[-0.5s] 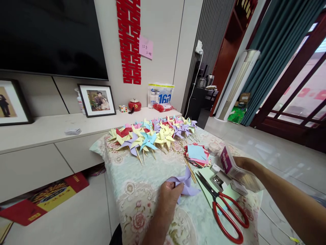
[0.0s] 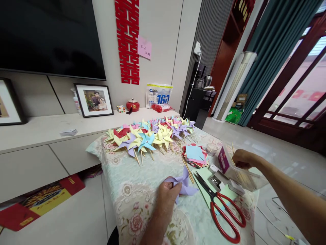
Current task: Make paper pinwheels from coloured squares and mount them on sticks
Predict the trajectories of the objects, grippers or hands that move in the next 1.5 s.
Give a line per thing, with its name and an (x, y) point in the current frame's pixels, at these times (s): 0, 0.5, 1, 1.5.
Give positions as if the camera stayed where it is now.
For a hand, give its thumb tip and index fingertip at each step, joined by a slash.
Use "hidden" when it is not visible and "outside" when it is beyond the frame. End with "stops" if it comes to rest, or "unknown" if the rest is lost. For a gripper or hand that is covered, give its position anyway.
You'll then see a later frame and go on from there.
purple paper pinwheel: (182, 184) (179, 200) outside outside
thin wooden stick: (234, 155) (176, 211) outside outside
left hand: (184, 184)/(182, 183) (176, 199)/(173, 196) outside outside
right hand: (227, 143)/(227, 143) (175, 216)/(180, 223) outside outside

